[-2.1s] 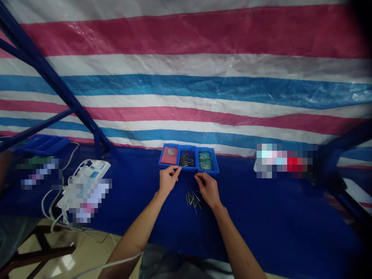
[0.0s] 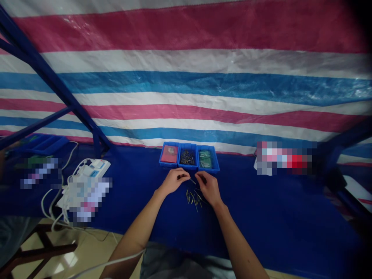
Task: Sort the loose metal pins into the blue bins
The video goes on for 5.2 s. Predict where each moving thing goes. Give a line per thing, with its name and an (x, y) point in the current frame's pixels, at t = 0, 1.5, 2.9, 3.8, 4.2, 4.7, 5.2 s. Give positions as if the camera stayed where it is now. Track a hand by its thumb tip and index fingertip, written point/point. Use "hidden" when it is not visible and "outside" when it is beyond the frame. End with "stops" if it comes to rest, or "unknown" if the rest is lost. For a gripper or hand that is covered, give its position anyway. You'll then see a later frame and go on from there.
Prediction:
right hand: (197, 175)/(195, 176) (193, 178)/(190, 179) (193, 177)/(193, 182) (193, 177)/(195, 186) (193, 177)/(192, 178) (192, 178)/(189, 180) (192, 178)/(196, 186)

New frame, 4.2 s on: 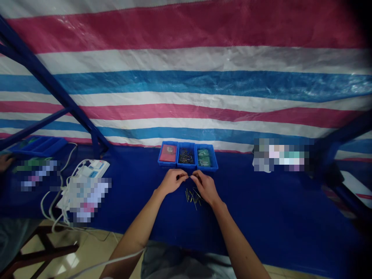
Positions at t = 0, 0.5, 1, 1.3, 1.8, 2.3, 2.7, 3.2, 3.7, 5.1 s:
thin metal pin: (189, 177) (189, 177) (190, 177) (190, 177) (189, 176) (190, 177) (190, 177) (191, 176) (190, 175) (187, 168)
left hand: (188, 176)/(188, 179) (188, 176)/(188, 180) (189, 177)/(189, 180) (189, 177)/(189, 180) (188, 176)/(188, 179) (189, 176)/(188, 179) (189, 176)/(188, 180) (189, 176)/(188, 179) (188, 175)/(188, 178) (184, 170)/(185, 171)
right hand: (192, 176)/(191, 177) (191, 177)/(188, 179) (191, 177)/(195, 185) (191, 176)/(195, 185) (190, 178)/(189, 172) (193, 176)/(190, 180) (192, 176)/(194, 184) (195, 174)/(196, 183) (194, 175)/(192, 176) (195, 173)/(195, 180)

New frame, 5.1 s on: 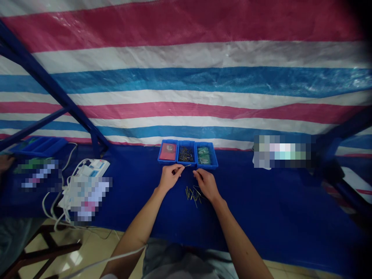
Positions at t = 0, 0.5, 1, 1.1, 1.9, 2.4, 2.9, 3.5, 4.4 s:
thin metal pin: hidden hidden hidden hidden (198, 188) (196, 184) (189, 174) stops
left hand: (184, 168)/(185, 169) (183, 162)/(182, 161) (186, 167)/(187, 164) (188, 172)/(189, 171) (191, 178)/(191, 179) (191, 178)/(191, 179) (188, 173)/(189, 179) stops
right hand: (195, 171)/(195, 178) (195, 171)/(195, 179) (196, 170)/(196, 179) (196, 170)/(196, 178) (198, 188)/(200, 188) (198, 183)/(197, 184) (190, 174)/(189, 175) (192, 175)/(189, 175) (192, 175)/(190, 179)

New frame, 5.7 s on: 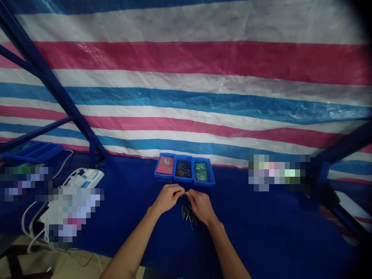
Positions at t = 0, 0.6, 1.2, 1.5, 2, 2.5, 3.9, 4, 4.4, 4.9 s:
right hand: (188, 192)/(188, 200) (191, 188)/(190, 198) (189, 191)/(185, 194) (189, 191)/(189, 198) (188, 191)/(187, 191) (190, 190)/(187, 194) stops

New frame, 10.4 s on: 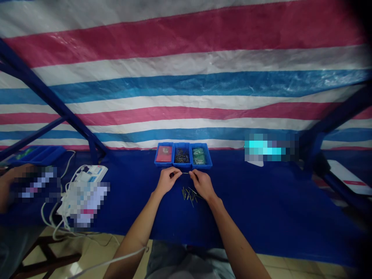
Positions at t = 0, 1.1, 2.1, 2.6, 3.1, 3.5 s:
left hand: (182, 173)/(181, 175) (184, 188)/(187, 188) (184, 186)/(185, 187) (184, 185)/(184, 187) stops

